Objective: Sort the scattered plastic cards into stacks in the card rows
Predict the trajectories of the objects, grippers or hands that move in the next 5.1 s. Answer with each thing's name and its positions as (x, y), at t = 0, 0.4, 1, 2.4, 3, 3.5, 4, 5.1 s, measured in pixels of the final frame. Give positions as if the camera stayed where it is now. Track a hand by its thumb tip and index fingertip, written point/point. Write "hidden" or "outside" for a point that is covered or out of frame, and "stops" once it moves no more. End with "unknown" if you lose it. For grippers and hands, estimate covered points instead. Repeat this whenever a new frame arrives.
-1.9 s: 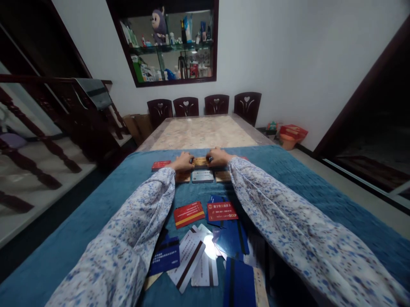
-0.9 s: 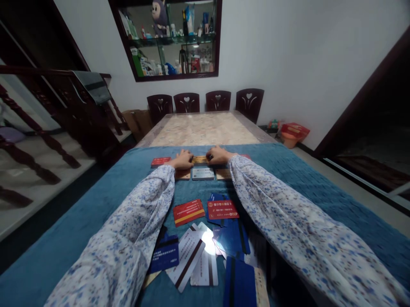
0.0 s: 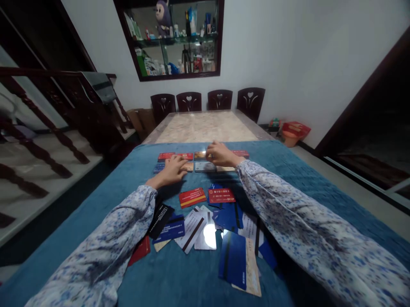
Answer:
red card with gold stripe: (192, 197) (192, 197) (190, 197) (189, 188) (190, 185) (190, 185) (190, 184) (172, 167)
left hand: (185, 172)/(190, 164) (181, 188)/(185, 181) (187, 205)/(184, 203) (179, 188)/(185, 186) (179, 190)/(184, 180) (181, 192)/(185, 176) (180, 191)/(184, 176) (163, 173)/(168, 165)
right hand: (208, 159)/(206, 160) (206, 171)/(205, 173) (201, 200)/(198, 195) (200, 182)/(195, 181) (201, 185)/(195, 176) (201, 189)/(196, 175) (201, 189)/(196, 175) (182, 172)/(183, 168)

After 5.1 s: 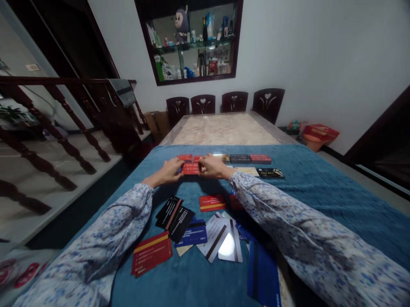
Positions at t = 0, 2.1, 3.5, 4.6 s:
red card with gold stripe: (190, 169) (184, 158) stops
left hand: (181, 174)/(186, 166) (176, 163)/(179, 162) (199, 204)/(201, 202) (202, 210)/(201, 212)
right hand: (199, 174)/(201, 170) (192, 163)/(192, 160) (224, 196)/(218, 189) (224, 206)/(221, 205)

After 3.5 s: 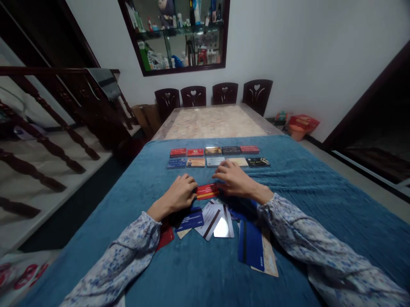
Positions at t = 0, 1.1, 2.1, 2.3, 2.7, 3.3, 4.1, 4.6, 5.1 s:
red card with gold stripe: (207, 191) (206, 191) (205, 183) (204, 182) (203, 181) (203, 180) (202, 179) (196, 174) (184, 165)
left hand: (195, 195)/(197, 193) (198, 200)/(197, 201) (193, 184)/(201, 179) (192, 184)/(198, 179) (192, 185)/(198, 178) (195, 189)/(198, 174) (192, 188)/(196, 172) (186, 183)/(191, 172) (176, 173)/(179, 165)
right hand: (217, 186)/(212, 180) (218, 194)/(215, 194) (216, 179)/(209, 177) (216, 182)/(209, 175) (213, 185)/(207, 173) (213, 185)/(208, 172) (214, 185)/(208, 171) (207, 181)/(205, 173) (195, 169)/(195, 166)

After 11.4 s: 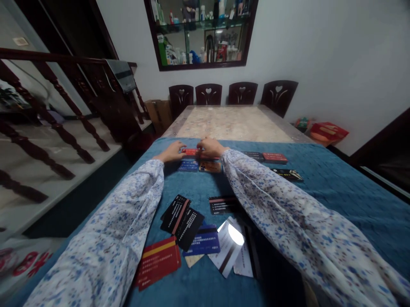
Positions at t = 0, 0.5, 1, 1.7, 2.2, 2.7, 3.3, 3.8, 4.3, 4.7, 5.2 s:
black card with white text: (224, 205) (224, 205) (224, 205) (224, 205) (223, 203) (223, 200) (222, 192) (219, 190) (218, 189) (220, 188) (220, 192)
left hand: (185, 154)/(187, 149) (189, 162)/(191, 165) (200, 180)/(205, 184) (217, 209)/(218, 205) (216, 211)/(217, 205) (215, 201)/(214, 202) (209, 192)/(211, 193) (206, 191)/(213, 190) (207, 193)/(212, 192) (206, 189)/(209, 182) (202, 191)/(211, 182)
right hand: (198, 152)/(197, 150) (206, 155)/(203, 158) (225, 171)/(220, 173) (232, 204)/(225, 195) (234, 209)/(225, 199) (230, 199)/(228, 198) (232, 188)/(229, 190) (229, 189)/(224, 184) (226, 193)/(223, 193) (230, 185)/(223, 183) (230, 187)/(223, 184)

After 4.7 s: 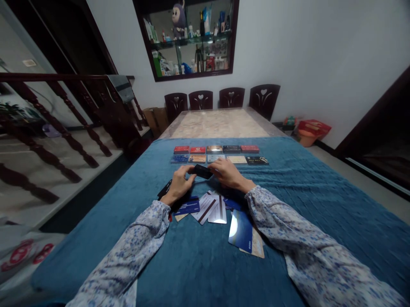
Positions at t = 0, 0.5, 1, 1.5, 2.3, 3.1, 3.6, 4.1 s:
black card with white text: (202, 171) (203, 175) (202, 174) (202, 173) (206, 170) (221, 159) (229, 150) (230, 146)
left hand: (193, 174)/(195, 169) (190, 177)/(197, 169) (190, 179)/(196, 170) (192, 181)/(197, 169) (197, 180)/(201, 171) (212, 167)/(215, 158) (221, 157)/(223, 149) (223, 152)/(224, 147)
right hand: (211, 170)/(207, 170) (211, 171)/(207, 171) (211, 177)/(207, 170) (212, 179)/(207, 166) (217, 177)/(212, 170) (232, 166)/(230, 161) (238, 156)/(236, 150) (239, 151)/(236, 145)

